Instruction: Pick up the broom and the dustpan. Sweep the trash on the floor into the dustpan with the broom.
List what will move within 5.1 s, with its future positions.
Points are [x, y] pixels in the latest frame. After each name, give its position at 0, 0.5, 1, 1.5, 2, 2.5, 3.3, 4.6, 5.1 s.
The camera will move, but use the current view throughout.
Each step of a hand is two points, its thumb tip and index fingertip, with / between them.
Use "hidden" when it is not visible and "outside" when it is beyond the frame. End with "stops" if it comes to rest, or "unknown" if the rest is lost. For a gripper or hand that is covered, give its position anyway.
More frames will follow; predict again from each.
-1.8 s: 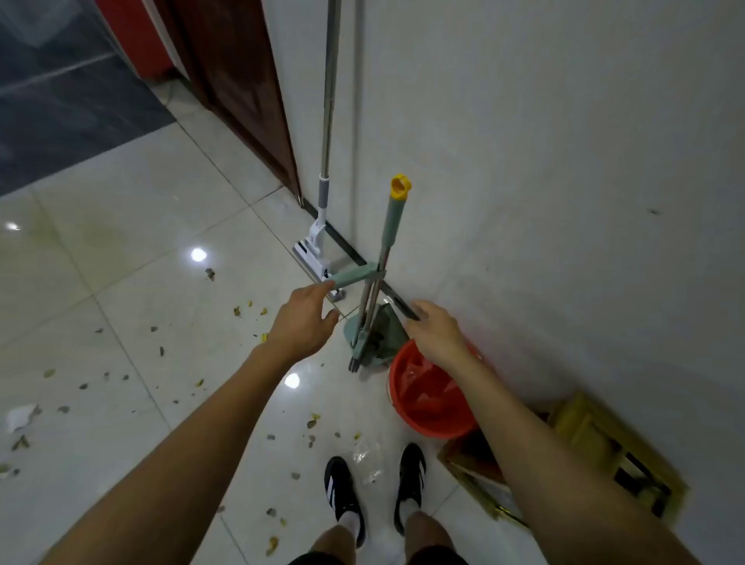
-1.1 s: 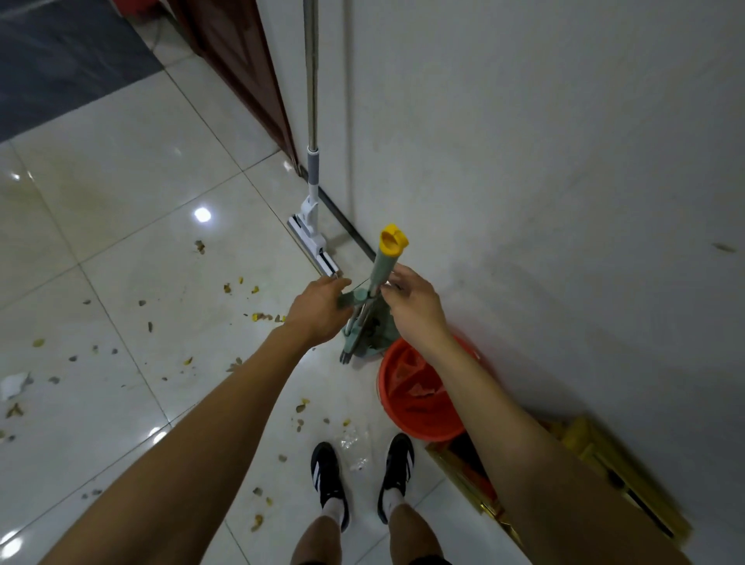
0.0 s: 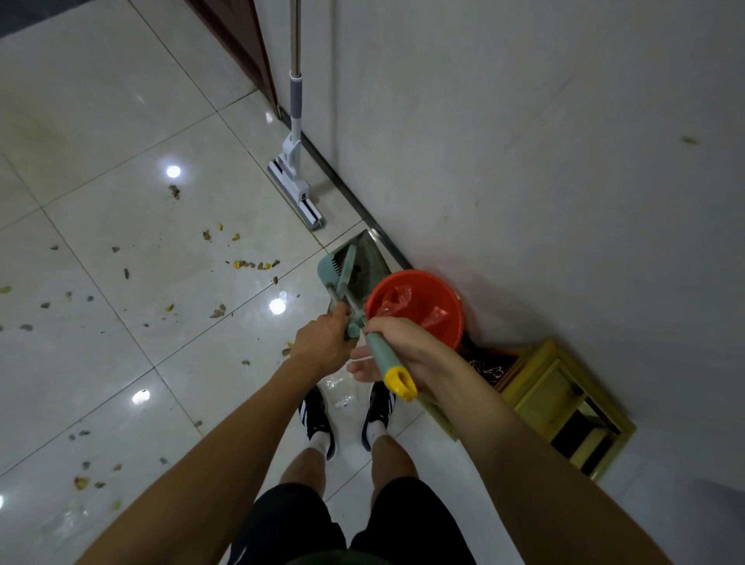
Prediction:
green broom with metal pole and yellow tip: [360, 317] [335, 343] [303, 319] [290, 305] [270, 411] [186, 559] outside outside outside
green long-handled dustpan: [352, 274] [332, 284] [268, 251] [238, 316] [208, 438] outside outside outside outside
left hand: [356, 334]/[345, 315] [333, 360]/[333, 337] [280, 343]/[282, 313] [228, 366]/[227, 343] [208, 490]/[194, 471] outside outside outside outside
right hand: [363, 331]/[359, 337] [342, 380]/[341, 379] [331, 378]/[325, 367] [327, 385]/[322, 358] [336, 454]/[322, 427] outside/[261, 547] outside outside outside

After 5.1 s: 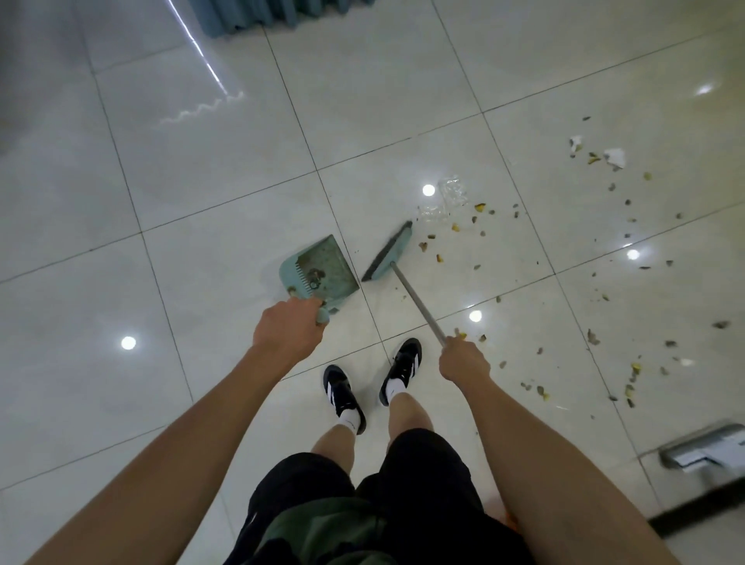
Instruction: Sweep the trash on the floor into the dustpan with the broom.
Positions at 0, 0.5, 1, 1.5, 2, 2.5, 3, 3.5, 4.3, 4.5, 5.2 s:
green broom with metal pole and yellow tip: [416, 299] [434, 331] [412, 292] [423, 219] [430, 211] [418, 203] [442, 150] [483, 153] [488, 110] [499, 94] [562, 70]
green long-handled dustpan: [318, 277] [338, 301] [333, 275] [351, 189] [365, 153] [345, 139] [379, 89] [431, 72] [441, 17] outside outside
clear plastic wrapper: [448, 196] [448, 196] [448, 196] [448, 196] [459, 151] [466, 204] [469, 228] stops
left hand: [322, 312]/[313, 306] [323, 327]/[329, 306] [307, 302]/[313, 287] [320, 215]/[323, 207] [328, 169]/[333, 168] [316, 137]/[327, 135] [345, 87]/[354, 86] [396, 69]/[403, 71] [403, 7]/[413, 14] outside outside
right hand: [451, 354]/[450, 351] [460, 401]/[461, 399] [432, 353]/[433, 361] [432, 273]/[430, 277] [437, 266]/[437, 270] [402, 266]/[405, 266] [434, 201]/[429, 204] [465, 205]/[463, 209] [459, 158]/[454, 164] [471, 140]/[465, 146] [540, 105]/[535, 114]

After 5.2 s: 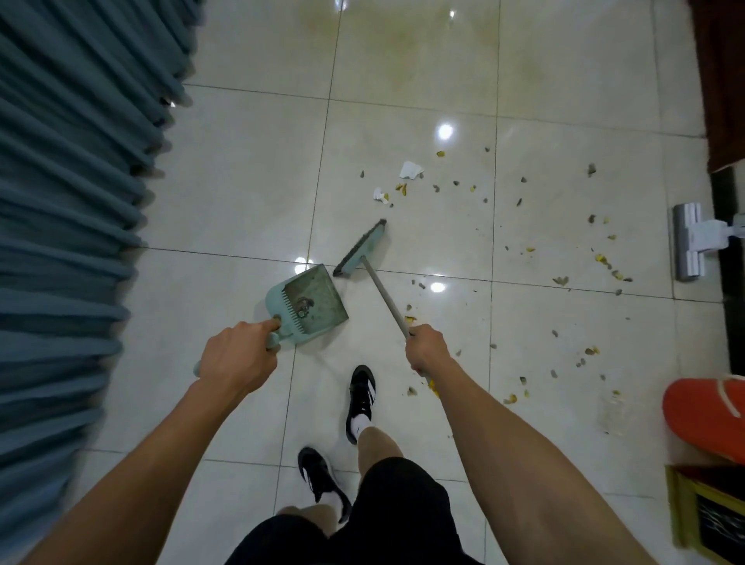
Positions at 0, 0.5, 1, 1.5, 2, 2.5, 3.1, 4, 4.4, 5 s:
green broom with metal pole and yellow tip: [384, 294] [424, 324] [394, 297] [376, 177] [375, 134] [409, 169] [410, 190] [443, 86] [445, 119] [410, 148]
green long-handled dustpan: [305, 308] [319, 290] [287, 266] [287, 158] [306, 107] [328, 105] [328, 112] [385, 27] [390, 36] [346, 40]
left hand: [274, 340]/[278, 320] [293, 306]/[300, 293] [244, 280]/[260, 267] [250, 175]/[261, 166] [279, 119]/[284, 113] [304, 109]/[311, 106] [298, 106]/[312, 105] [355, 24]/[357, 24] [365, 27]/[375, 28] [316, 26]/[330, 31]
right hand: [417, 346]/[414, 342] [439, 387]/[439, 383] [400, 365]/[396, 359] [394, 234]/[390, 233] [395, 178]/[393, 183] [418, 221]/[420, 224] [397, 244]/[399, 247] [443, 128]/[440, 135] [438, 162]/[438, 170] [386, 189]/[394, 200]

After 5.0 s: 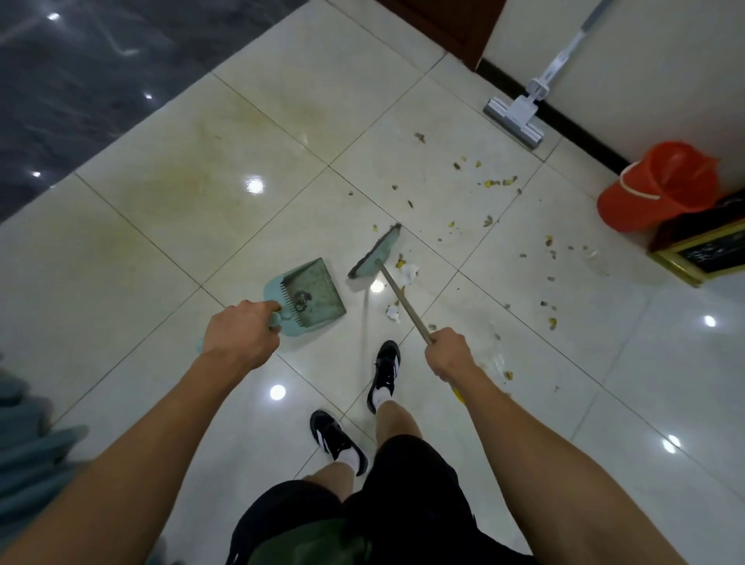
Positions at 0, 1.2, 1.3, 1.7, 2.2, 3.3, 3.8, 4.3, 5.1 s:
green broom with metal pole and yellow tip: [402, 298] [430, 320] [441, 326] [441, 310] [403, 225] [413, 235] [421, 252] [420, 172] [432, 146]
green long-handled dustpan: [303, 299] [334, 295] [349, 298] [366, 296] [341, 215] [337, 183] [342, 188] [352, 122] [382, 83]
left hand: [274, 321]/[278, 306] [319, 310]/[320, 299] [330, 312]/[333, 299] [340, 305]/[342, 295] [311, 226]/[314, 220] [314, 186]/[316, 184] [311, 183]/[317, 183] [321, 124]/[323, 125] [353, 84]/[357, 87]
right hand: [433, 349]/[436, 343] [460, 373]/[463, 371] [468, 381]/[469, 379] [462, 369]/[460, 363] [421, 272]/[416, 277] [436, 280]/[432, 281] [427, 301]/[423, 302] [427, 222]/[423, 225] [436, 184]/[434, 189]

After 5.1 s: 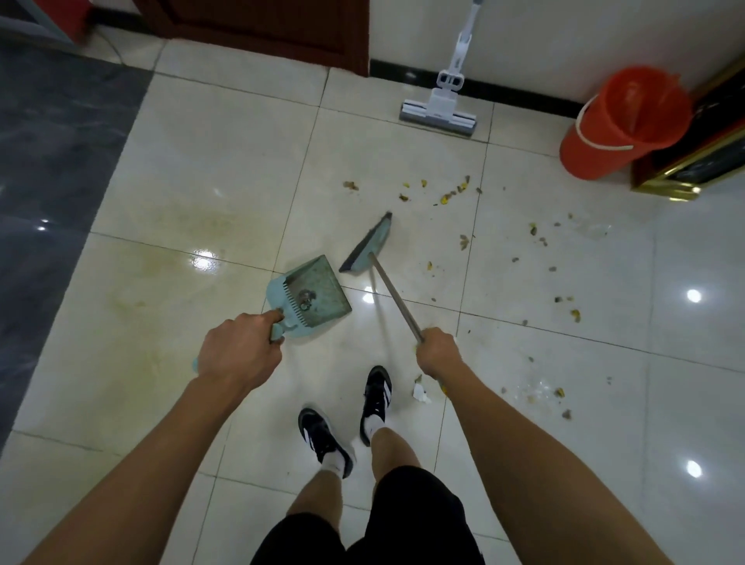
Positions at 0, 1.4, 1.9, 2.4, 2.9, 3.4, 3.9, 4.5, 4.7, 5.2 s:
green broom with metal pole and yellow tip: [395, 294] [373, 223] [352, 151] [394, 200] [433, 264] [440, 198] [440, 127] [459, 195] [457, 225] [468, 201]
green long-handled dustpan: [307, 298] [278, 224] [286, 139] [314, 147] [345, 186] [359, 148] [385, 91] [406, 108] [403, 122] [405, 120]
left hand: [275, 332]/[279, 322] [238, 253]/[252, 240] [261, 157]/[264, 158] [286, 162]/[289, 160] [317, 185]/[326, 180] [326, 147]/[332, 146] [351, 90]/[355, 92] [373, 104]/[379, 104] [369, 114]/[378, 115] [377, 106]/[378, 110]
right hand: [425, 347]/[423, 345] [395, 281]/[391, 281] [376, 195]/[372, 195] [417, 252]/[414, 257] [435, 314]/[436, 315] [436, 257]/[436, 255] [447, 172]/[444, 176] [453, 247]/[452, 252] [443, 276]/[443, 282] [448, 256]/[448, 255]

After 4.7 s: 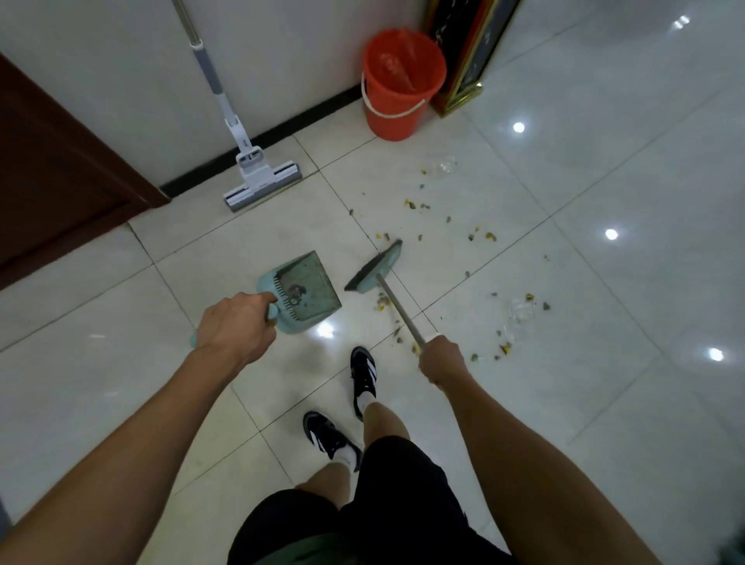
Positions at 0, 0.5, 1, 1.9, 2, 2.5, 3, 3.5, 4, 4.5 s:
green broom with metal pole and yellow tip: [398, 306] [391, 284] [371, 198] [387, 220] [385, 225] [386, 220] [412, 143] [432, 108] [413, 149] [383, 194]
green long-handled dustpan: [298, 294] [300, 294] [302, 206] [322, 161] [320, 160] [307, 142] [347, 87] [384, 59] [372, 66] [347, 86]
clear plastic wrapper: [442, 167] [442, 167] [442, 167] [442, 167] [442, 167] [442, 167] hidden hidden hidden [412, 159]
left hand: [267, 317]/[272, 306] [269, 308]/[271, 306] [270, 221]/[273, 216] [302, 165]/[306, 163] [298, 164]/[304, 163] [289, 137]/[288, 142] [318, 84]/[322, 85] [352, 52]/[356, 59] [346, 53]/[354, 60] [330, 67]/[337, 77]
right hand: [430, 358]/[431, 359] [420, 343]/[415, 336] [391, 246]/[390, 247] [400, 273]/[397, 278] [394, 279]/[391, 284] [382, 280]/[379, 282] [406, 189]/[403, 194] [428, 140]/[427, 147] [397, 188]/[395, 195] [355, 231]/[355, 237]

